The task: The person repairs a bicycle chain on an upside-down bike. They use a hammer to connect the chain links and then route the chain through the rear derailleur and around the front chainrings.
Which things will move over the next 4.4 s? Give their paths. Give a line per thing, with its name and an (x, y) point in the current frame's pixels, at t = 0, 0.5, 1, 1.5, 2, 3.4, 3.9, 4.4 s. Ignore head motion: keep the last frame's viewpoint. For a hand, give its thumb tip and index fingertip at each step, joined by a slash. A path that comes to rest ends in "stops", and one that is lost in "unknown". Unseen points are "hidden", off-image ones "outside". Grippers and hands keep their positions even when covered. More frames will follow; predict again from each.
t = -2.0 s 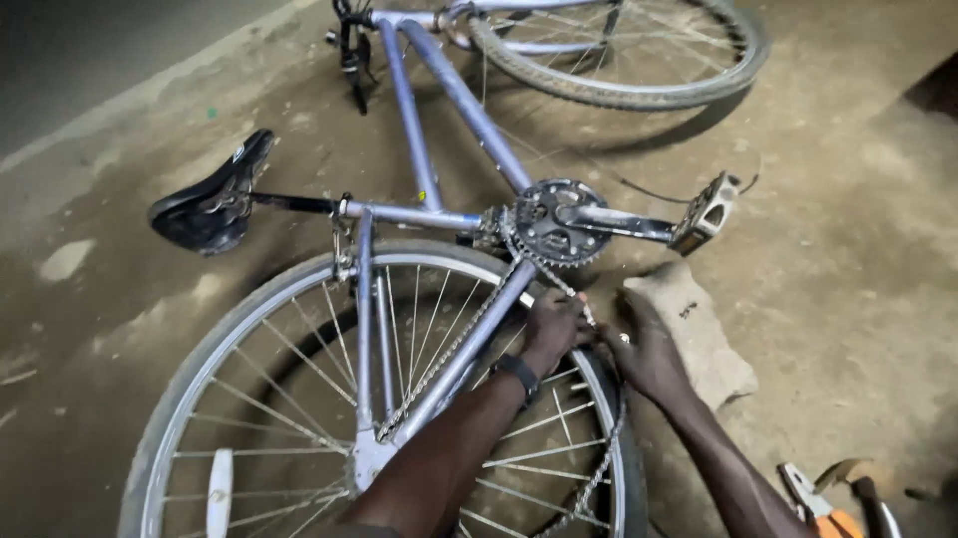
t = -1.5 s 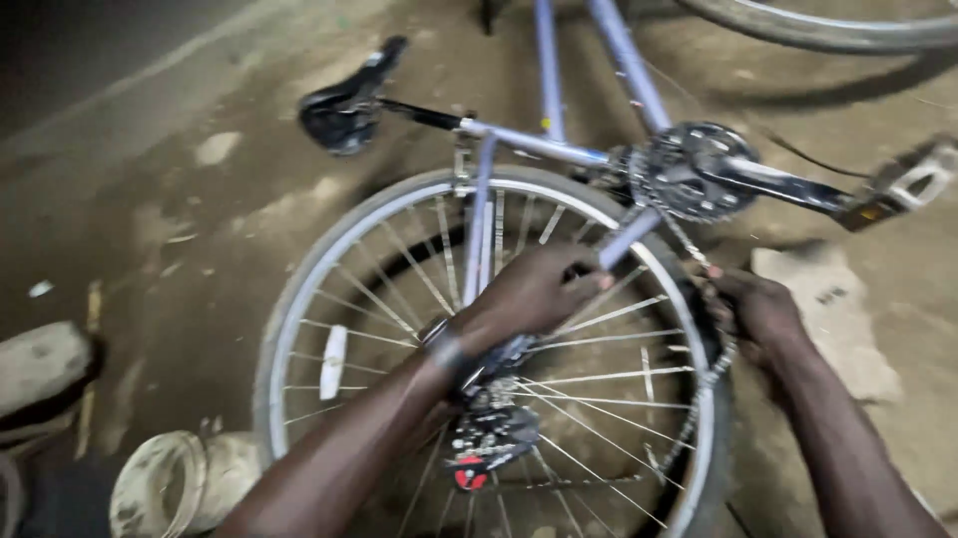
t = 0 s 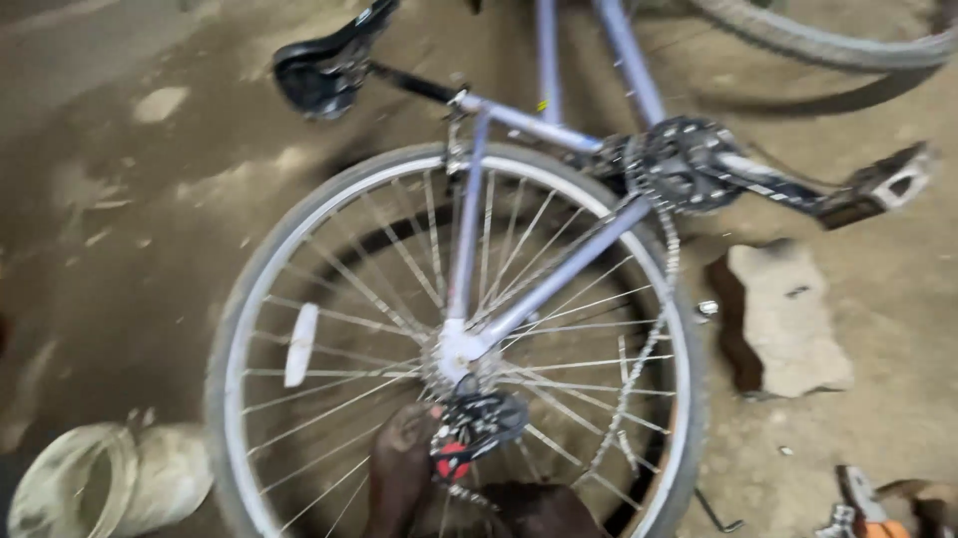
silver bicycle chain: (647, 351) (628, 349) (598, 334) (608, 340) (625, 331) (609, 334) (594, 347) (579, 361)
left hand: (438, 417)/(438, 408) (432, 438)/(427, 411) (418, 409)/(416, 400) (434, 381)/(423, 359) (458, 438)/(471, 434) (470, 444)/(462, 425) unknown

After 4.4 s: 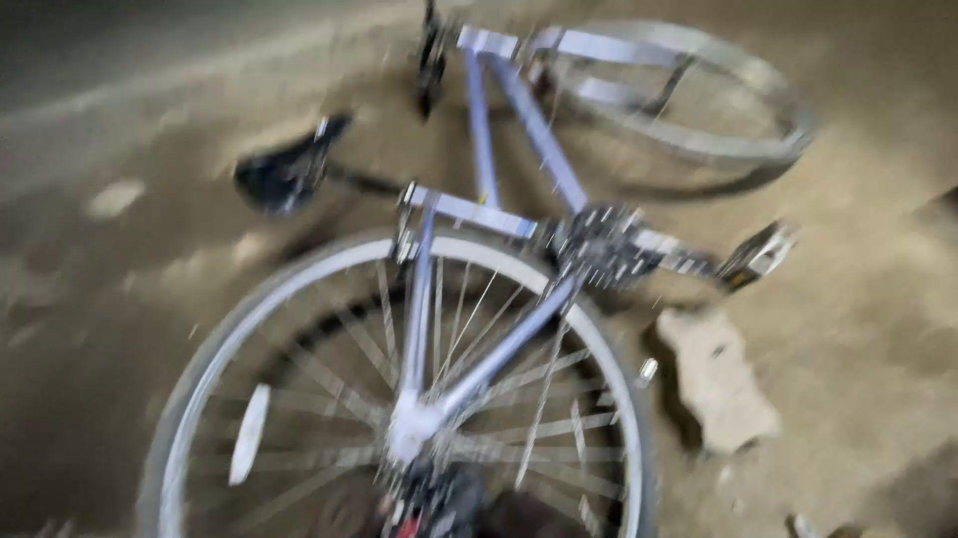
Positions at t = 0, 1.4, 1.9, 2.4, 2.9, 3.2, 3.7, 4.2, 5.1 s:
silver bicycle chain: (543, 396) (567, 358) (565, 370) (557, 371) (563, 363) (557, 356) (557, 354) (555, 363) (565, 367)
left hand: (409, 454)/(410, 433) (403, 451)/(400, 441) (399, 451)/(406, 445) (387, 459)/(397, 464) (401, 433)/(403, 427) (412, 430)/(410, 426) (422, 436)/(427, 431) (427, 443)/(431, 435) (404, 412)/(409, 409)
right hand: (500, 507)/(493, 500) (515, 452)/(511, 420) (501, 481)/(499, 415) (498, 515)/(489, 504) (523, 474)/(520, 445) (513, 436)/(500, 392) (483, 417)/(475, 414) (484, 407)/(467, 428) (508, 454)/(482, 439)

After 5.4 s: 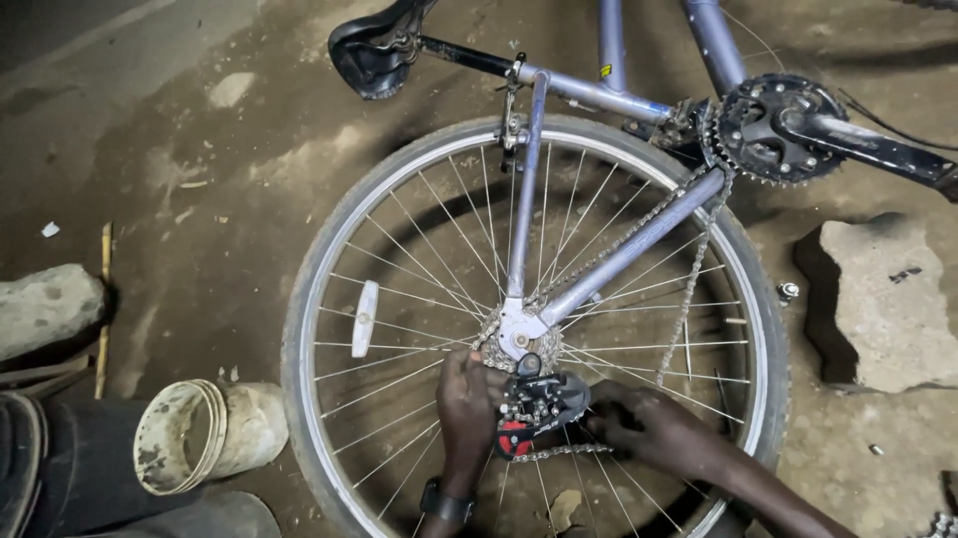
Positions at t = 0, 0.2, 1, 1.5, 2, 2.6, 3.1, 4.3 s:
silver bicycle chain: (683, 314) (683, 315) (690, 313) (691, 317) (686, 319) (693, 317) stops
left hand: (479, 362)/(487, 356) (487, 362)/(493, 352) (504, 368)/(508, 358) (507, 377)/(517, 378) (501, 379)/(525, 397) (500, 387)/(529, 414) (499, 418)/(506, 407) (532, 473)/(535, 447)
right hand: (594, 426)/(583, 414) (592, 421)/(581, 375) (633, 402)/(589, 385) (629, 406)/(594, 407) (584, 432)/(576, 433) (588, 435)/(583, 437) (618, 386)/(615, 404) (624, 352)/(619, 352)

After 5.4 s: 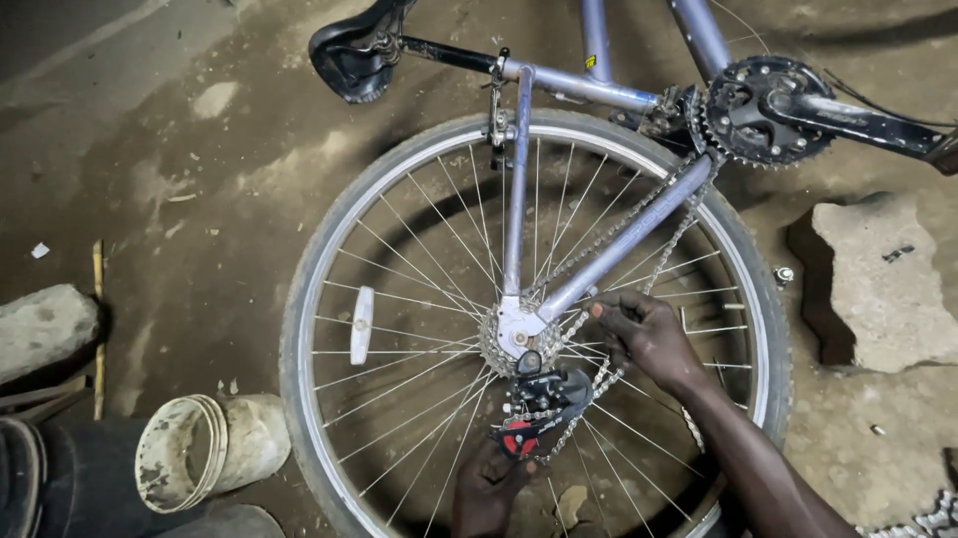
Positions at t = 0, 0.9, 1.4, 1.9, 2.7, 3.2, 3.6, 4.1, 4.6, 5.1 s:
silver bicycle chain: (648, 287) (655, 286) (650, 300) (661, 302) (646, 286) (648, 289) (646, 299) (679, 271) (763, 272) (859, 251)
left hand: (530, 471)/(523, 432) (527, 461)/(531, 430) (494, 395)/(496, 372) (461, 351)/(462, 348) (444, 311)/(441, 306) (474, 252)/(469, 249) (487, 242)/(480, 236) (481, 231)/(484, 229) (497, 234)/(497, 228) (525, 241)/(524, 226)
right hand: (599, 311)/(590, 316) (609, 319)/(596, 303) (594, 333)/(590, 319) (587, 367)/(564, 342) (589, 367)/(577, 344) (587, 355)/(578, 362) (716, 224)/(713, 218) (709, 215)/(710, 212) (782, 232)/(772, 228) (856, 250)/(849, 251)

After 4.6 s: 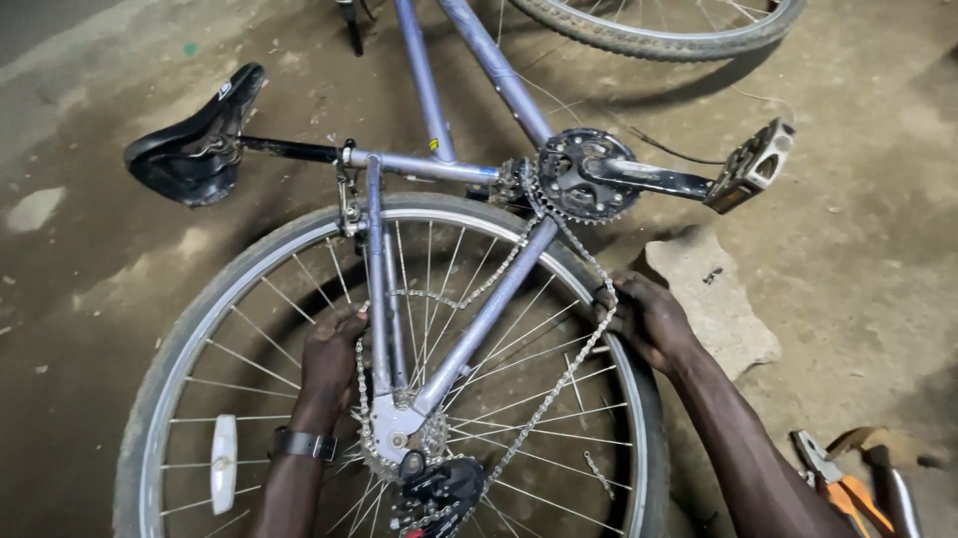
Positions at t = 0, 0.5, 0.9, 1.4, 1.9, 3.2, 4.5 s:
silver bicycle chain: (605, 321) (668, 298) (667, 297) (747, 268) (711, 265) (709, 262) (660, 317)
left hand: (356, 318)/(358, 310) (382, 323)/(382, 306) (376, 369)/(366, 343) (596, 488)/(588, 471) (622, 369)/(607, 353) (667, 304)/(668, 250) (678, 320)/(668, 304)
right hand: (614, 282)/(608, 278) (668, 295)/(663, 296) (672, 294)/(667, 314) (717, 222)/(701, 234) (719, 272)/(702, 267) (731, 277)/(731, 272) (603, 85)/outside

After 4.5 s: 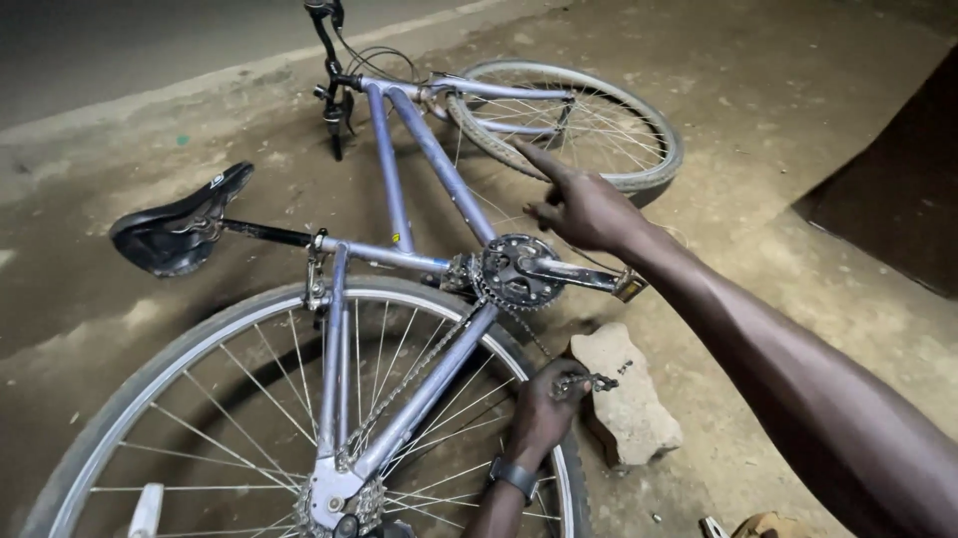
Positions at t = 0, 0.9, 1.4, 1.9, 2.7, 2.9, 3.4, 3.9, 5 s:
silver bicycle chain: (576, 383) (592, 360) (578, 356) (595, 362) (589, 361) (588, 363) (591, 367) (591, 368) (583, 372)
left hand: (589, 385)/(583, 373) (604, 376)/(601, 359) (593, 360)/(595, 352) (602, 367)/(605, 358) (597, 372)/(597, 351) (593, 371)/(595, 353) (598, 367)/(597, 365) (598, 371)/(597, 377) (589, 373)/(588, 383)
right hand: (530, 211)/(522, 144) (662, 364)/(659, 353) (665, 364)/(667, 358) (616, 382)/(614, 364) (624, 381)/(619, 363) (623, 385)/(620, 366) (623, 385)/(623, 373) (676, 445)/(672, 434) (616, 392)/(619, 370)

